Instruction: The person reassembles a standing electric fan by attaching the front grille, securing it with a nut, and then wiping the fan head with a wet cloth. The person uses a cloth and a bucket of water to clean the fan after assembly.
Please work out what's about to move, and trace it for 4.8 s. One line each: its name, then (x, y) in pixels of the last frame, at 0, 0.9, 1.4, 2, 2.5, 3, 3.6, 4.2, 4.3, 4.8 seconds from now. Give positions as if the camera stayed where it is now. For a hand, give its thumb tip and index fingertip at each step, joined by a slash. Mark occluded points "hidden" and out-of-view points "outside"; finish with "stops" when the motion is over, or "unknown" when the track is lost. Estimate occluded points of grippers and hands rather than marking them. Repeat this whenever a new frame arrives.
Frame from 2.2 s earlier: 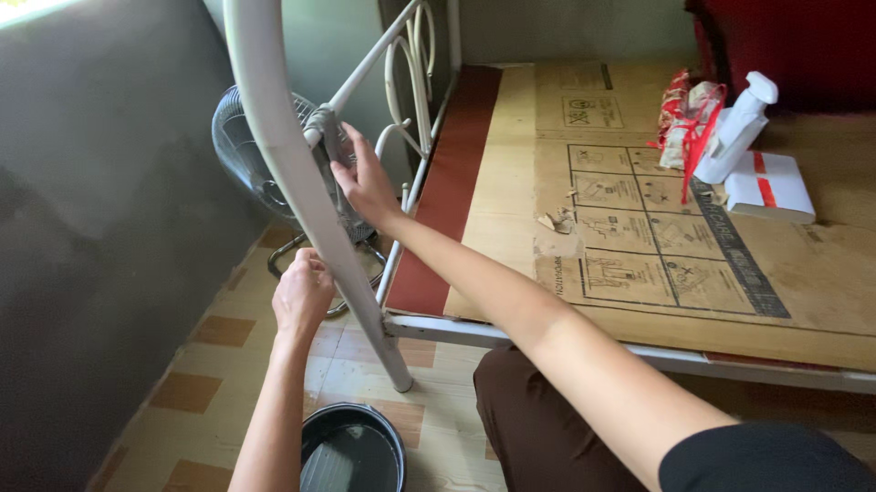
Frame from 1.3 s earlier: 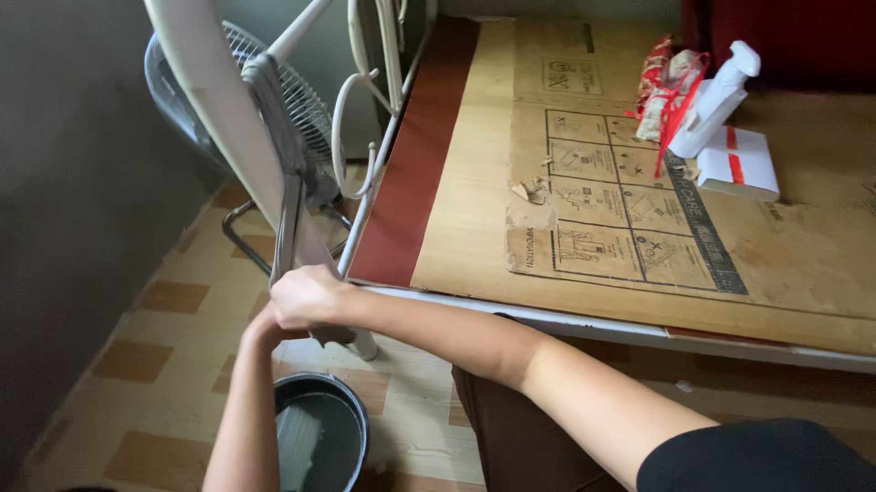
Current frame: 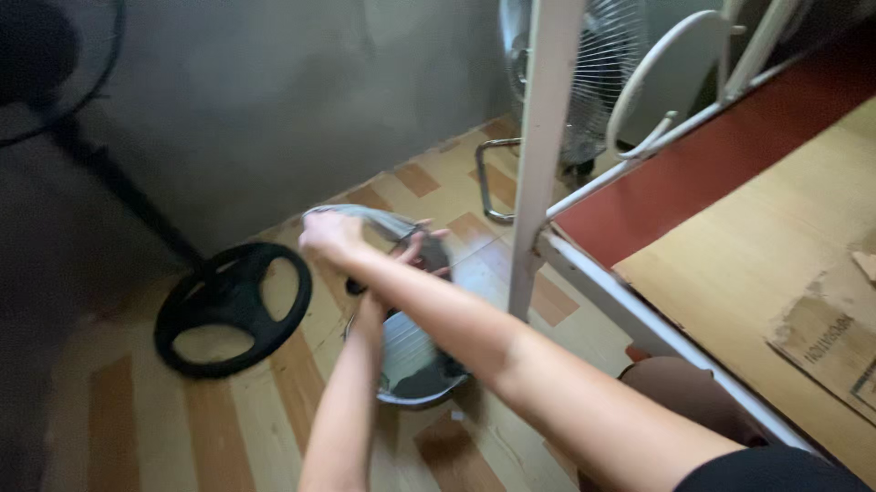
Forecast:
gray cleaning cloth: (387, 225) (417, 330) (417, 337) (398, 325) (402, 325) (402, 322) (407, 329) (410, 328) (407, 328) (400, 324)
left hand: (425, 257)/(424, 253) (366, 303)/(364, 302) (389, 354)/(394, 341) (397, 342)/(391, 327) (390, 343)/(392, 341) (386, 309)/(384, 316) (394, 342)/(397, 333) (403, 349)/(401, 333) (401, 338)/(399, 331) (393, 327)/(382, 318)
right hand: (313, 238)/(319, 237) (402, 312)/(400, 306) (443, 329)/(449, 325) (415, 328)/(399, 309) (424, 335)/(409, 323) (402, 301)/(409, 306) (418, 320)/(411, 308) (428, 341)/(417, 317) (426, 335)/(408, 306) (393, 308)/(401, 313)

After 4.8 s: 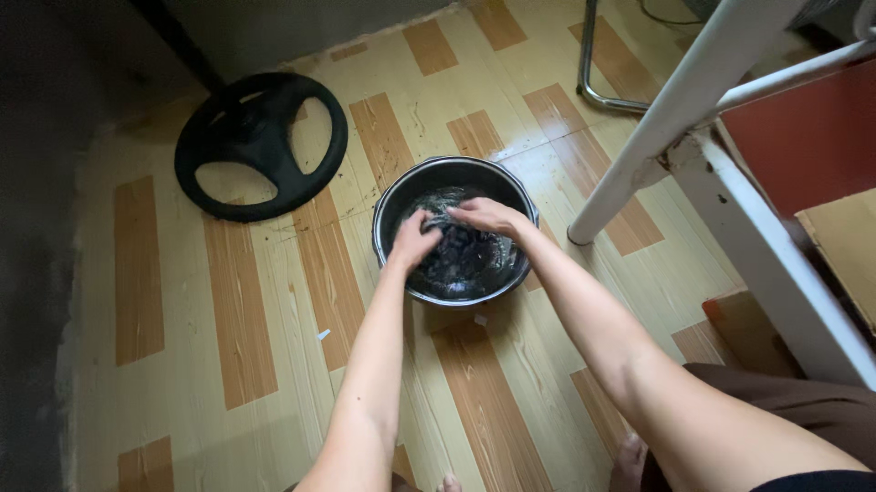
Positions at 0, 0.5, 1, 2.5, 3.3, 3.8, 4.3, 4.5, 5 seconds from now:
gray cleaning cloth: (449, 232) (455, 199) (458, 214) (457, 217) (453, 233) (434, 232) (411, 210) (416, 168) outside
left hand: (440, 234)/(429, 218) (444, 215)/(444, 189) (437, 221)/(452, 212) (447, 215)/(444, 215) (449, 227)/(453, 224) (423, 216)/(419, 218) (381, 204)/(378, 214) (391, 166)/(393, 177) (79, 3)/(126, 24)
right hand: (446, 212)/(454, 219) (471, 169)/(466, 179) (464, 180)/(468, 183) (464, 206)/(456, 212) (442, 225)/(434, 228) (420, 211)/(415, 221) (464, 210)/(435, 178) (417, 169)/(407, 140) outside

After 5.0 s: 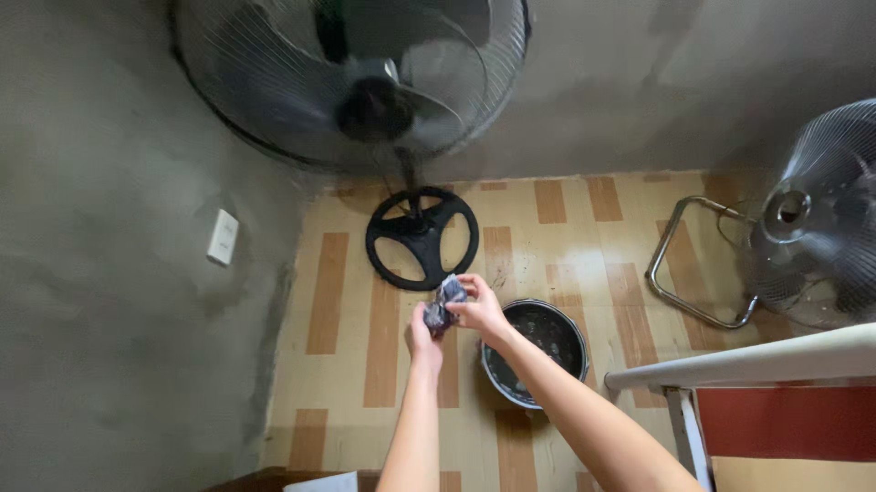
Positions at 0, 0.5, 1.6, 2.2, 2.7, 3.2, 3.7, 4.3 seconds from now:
gray cleaning cloth: (443, 303) (452, 147) (373, 138) (269, 143) (280, 153) (275, 147) (268, 139) (212, 162)
black standing fan: (390, 137) (390, 137) (390, 137) (385, 79) (397, 109) (394, 106) (389, 97) (304, 80)
left hand: (418, 303)/(425, 304) (382, 213)/(386, 204) (344, 149)/(378, 148) (218, 115)/(263, 126) (244, 119)/(277, 136) (245, 113)/(286, 132) (239, 103)/(270, 121) (174, 131)/(208, 142)
right hand: (448, 306)/(455, 280) (457, 157)/(483, 145) (371, 64)/(371, 44) outside (377, 10)/(388, 32) (360, 33)/(373, 46) (357, 27)/(374, 37) (268, 10)/(276, 21)

